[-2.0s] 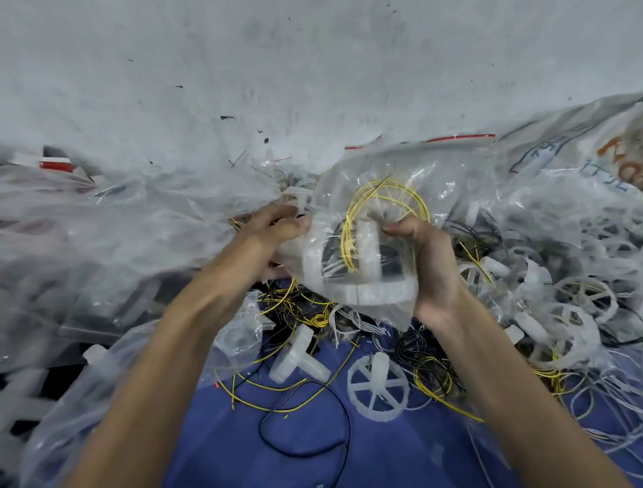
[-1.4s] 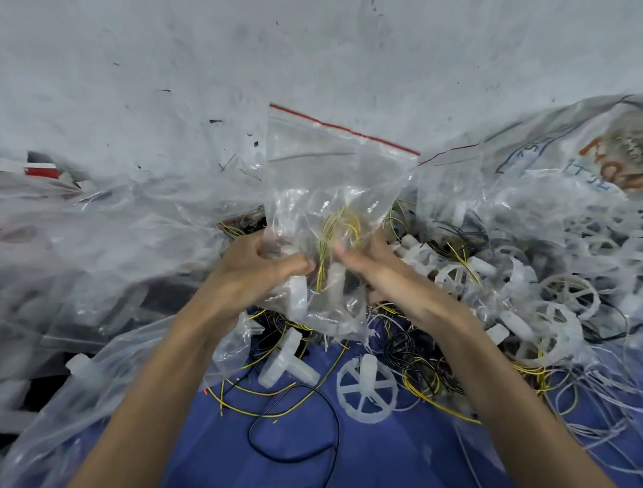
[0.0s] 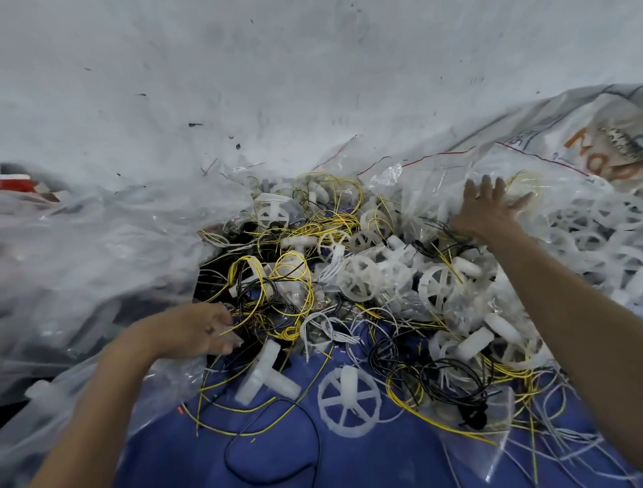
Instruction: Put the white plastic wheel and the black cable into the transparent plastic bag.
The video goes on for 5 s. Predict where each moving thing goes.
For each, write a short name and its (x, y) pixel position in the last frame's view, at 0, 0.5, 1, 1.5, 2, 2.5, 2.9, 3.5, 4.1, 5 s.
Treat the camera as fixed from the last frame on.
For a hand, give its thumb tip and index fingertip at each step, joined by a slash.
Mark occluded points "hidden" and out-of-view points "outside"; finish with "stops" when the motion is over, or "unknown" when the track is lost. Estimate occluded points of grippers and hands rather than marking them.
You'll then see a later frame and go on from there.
clear plastic zip bag: (141, 392) (156, 382) (289, 311) (291, 287) (275, 260) (228, 346) (189, 359) (173, 379) (171, 385) (198, 405)
white plastic wheel: (349, 401) (349, 401) (349, 401) (349, 401) (349, 401) (349, 401) (349, 401) (326, 382) (325, 369) hidden
left hand: (235, 350)/(233, 324) (231, 270)/(257, 245) (271, 309)/(271, 280) (217, 228)/(227, 219) (228, 257)/(224, 212) (233, 289)/(266, 245) (183, 291)/(222, 283) (220, 347)/(245, 273) (224, 347)/(250, 272) (219, 341)/(280, 281)
right hand: (456, 216)/(475, 180) (253, 281)/(252, 286) (339, 223)/(332, 241) (403, 205)/(400, 240) (370, 219)/(356, 223) (265, 302)/(266, 301) (272, 325)/(284, 322) (330, 373)/(340, 373) (324, 360)/(320, 349) (220, 357)/(218, 344)

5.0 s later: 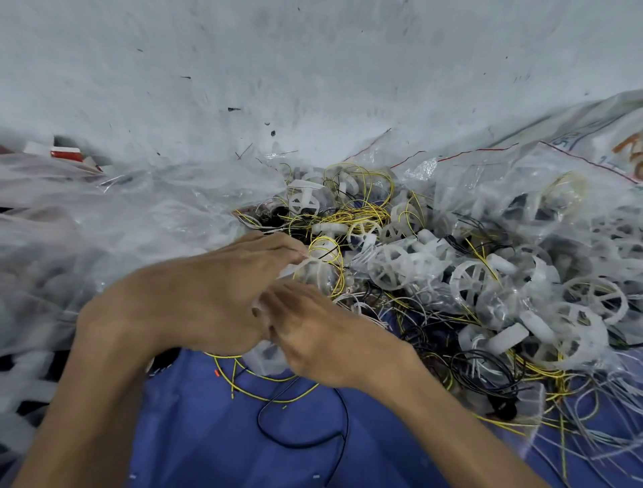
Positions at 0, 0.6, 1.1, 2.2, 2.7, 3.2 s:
clear plastic zip bag: (256, 354) (217, 357) (207, 358) (204, 343) stops
left hand: (267, 305)/(326, 255) (251, 306)/(307, 253) (259, 311)/(272, 265) (222, 310)/(252, 259) (211, 305)/(241, 259) (219, 303)/(245, 260)
right hand: (264, 321)/(260, 311) (227, 326)/(220, 313) (247, 314)/(242, 311) (314, 335)/(321, 319) (344, 319)/(339, 314) (305, 378)/(327, 361)

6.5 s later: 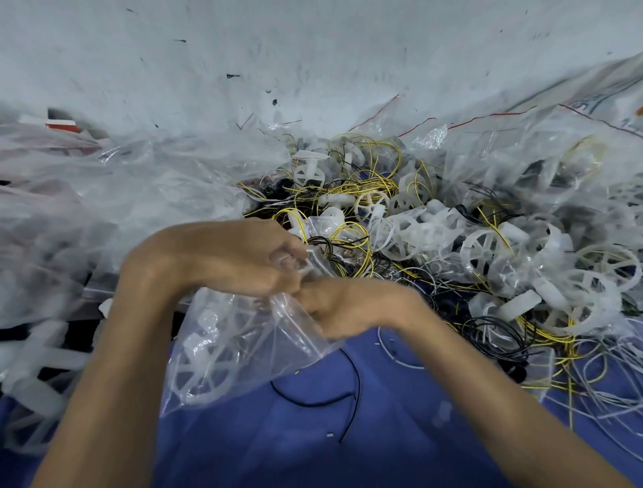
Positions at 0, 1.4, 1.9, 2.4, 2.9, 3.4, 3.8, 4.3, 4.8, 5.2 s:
clear plastic zip bag: (246, 342) (267, 336) (262, 324) (261, 325) (255, 329) (263, 334) (261, 332) (249, 335) (247, 331) (234, 329)
white plastic wheel: (223, 317) (231, 319) (232, 312) (230, 313) (227, 313) (235, 319) (232, 316) (238, 316) (238, 318) (231, 317)
coiled black cable: hidden (359, 238) (305, 209) (312, 213) (318, 278) (280, 345) (264, 345) (256, 353) (247, 355) (236, 353)
left hand: (300, 280)/(315, 270) (354, 248)/(286, 266) (314, 206)/(282, 238) (337, 234)/(304, 262) (301, 246)/(325, 225) (326, 265)/(344, 261) (315, 264)/(342, 257) (292, 269)/(318, 263) (244, 281)/(273, 268) (221, 270)/(244, 272)
right hand: (292, 320)/(281, 321) (358, 234)/(361, 224) (306, 233)/(309, 186) (315, 239)/(312, 175) (330, 258)/(316, 273) (305, 343)/(295, 324) (312, 335)/(314, 324) (299, 308)/(298, 321) (374, 262)/(368, 250) (345, 282)/(337, 277)

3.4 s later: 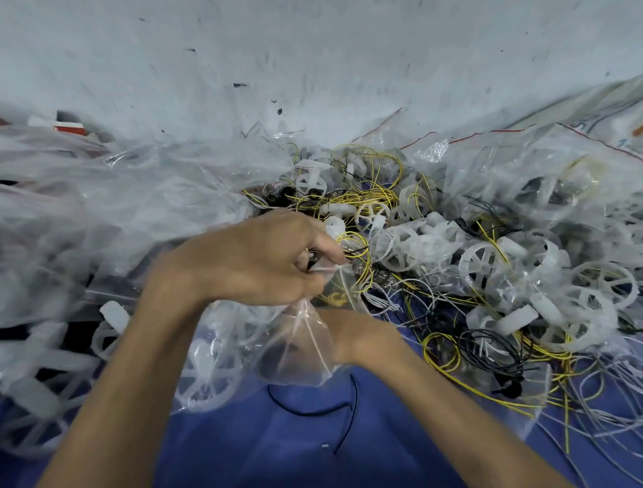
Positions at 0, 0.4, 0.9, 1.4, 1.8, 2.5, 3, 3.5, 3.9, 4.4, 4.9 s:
clear plastic zip bag: (261, 340) (258, 338) (246, 341) (244, 336) (232, 334) (236, 338) (243, 340) (247, 342) (259, 327) (281, 328) (281, 325)
white plastic wheel: (208, 380) (206, 375) (206, 373) (203, 376) (200, 377) (202, 378) (203, 377) (202, 378) (210, 373) (234, 364) (237, 363)
white plastic wheel: (233, 324) (230, 320) (237, 321) (238, 323) (230, 322) (235, 323) (235, 321) (229, 318) (227, 310) (247, 311) (248, 306)
coiled black cable: (276, 352) (261, 351) (253, 359) (244, 361) (233, 359) (235, 365) (240, 370) (246, 369) (252, 356) (273, 352) (274, 354)
small black round part: hidden hidden hidden (317, 322) (317, 322) (317, 322) (326, 300) (337, 272) (354, 270) (371, 263) (326, 276)
left hand: (325, 274)/(343, 270) (314, 272)/(341, 266) (292, 277)/(317, 271) (243, 287)/(272, 274) (221, 275)/(244, 277) (229, 277)/(264, 277) (267, 280)/(282, 281) (281, 273)/(297, 282) (274, 217)/(301, 246) (312, 235)/(290, 258) (309, 257)/(327, 252)
right hand: (302, 350)/(293, 331) (309, 342)/(311, 332) (298, 315)/(296, 328) (373, 272)/(367, 260) (343, 290)/(336, 285) (325, 278)/(310, 287) (312, 316)/(313, 311) (338, 276)/(301, 270) (343, 277)/(321, 284) (362, 272)/(333, 276) (326, 287)/(300, 277)

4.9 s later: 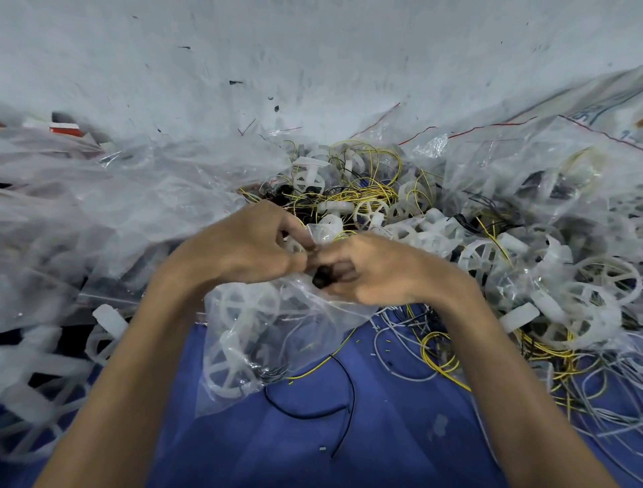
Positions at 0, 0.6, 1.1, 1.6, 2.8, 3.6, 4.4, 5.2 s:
clear plastic zip bag: (276, 327) (261, 325) (263, 325) (266, 325) (277, 329) (279, 319) (279, 326) (287, 321)
coiled black cable: (269, 356) (268, 345) (271, 342) (272, 345) (271, 355) (267, 353) (267, 356) (270, 357)
small black round part: (323, 276) (276, 322) (281, 331) (285, 334) (294, 349) hidden hidden hidden
white cable bundle: (377, 302) (377, 302) (379, 293) (411, 262) (389, 239) (423, 204) (434, 271) (397, 216)
left hand: (304, 257)/(322, 252) (252, 251)/(272, 249) (260, 252)/(281, 255) (264, 253)/(285, 256) (328, 263)/(319, 272) (299, 243)/(317, 234) (305, 271)/(324, 255) (313, 240)/(332, 227)
right hand: (323, 287)/(296, 278) (384, 295)/(378, 281) (385, 298)/(394, 293) (414, 246)/(413, 253) (389, 242)/(377, 213) (425, 192)/(415, 177) (421, 264)/(422, 256) (400, 228)/(374, 212)

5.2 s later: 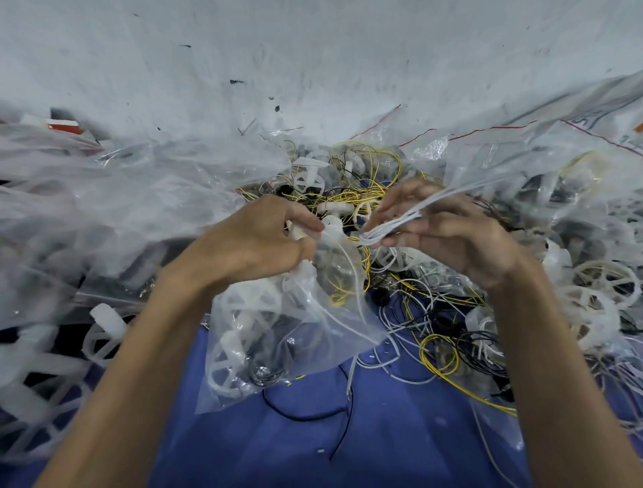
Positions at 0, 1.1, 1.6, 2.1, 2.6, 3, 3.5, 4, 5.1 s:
clear plastic zip bag: (286, 322) (298, 315) (290, 282) (313, 259) (332, 223) (302, 213) (327, 348) (323, 343) (302, 350)
white plastic wheel: (232, 366) (250, 361) (246, 352) (331, 340) (301, 280) (267, 281) (316, 444) (299, 422) (292, 425)
white plastic wheel: (251, 307) (258, 305) (254, 304) (371, 307) (352, 284) (319, 323) (278, 373) (268, 358) (250, 367)
coiled black cable: (269, 358) (286, 350) (282, 342) (309, 295) (319, 328) (328, 356) (340, 393) (328, 380) (314, 378)
white cable bundle: (402, 219) (344, 255) (300, 307) (336, 280) (339, 221) (345, 274) (352, 338) (338, 343) (312, 335)
small metal snips: hidden hidden hidden (221, 161) (321, 193) (305, 202) hidden hidden hidden
left hand: (313, 241)/(333, 228) (329, 216)/(359, 199) (274, 187)/(306, 153) (229, 151)/(299, 182) (324, 223)/(327, 236) (301, 215)/(276, 226) (322, 320)/(303, 293) (290, 321)/(280, 315) (348, 232)/(330, 258)
right hand: (402, 230)/(375, 214) (331, 283)/(322, 278) (358, 272)/(337, 190) (325, 225)/(326, 233) (382, 168)/(363, 181) (400, 158)/(369, 163) (369, 282)/(382, 295) (376, 295)/(377, 302) (345, 263)/(344, 278)

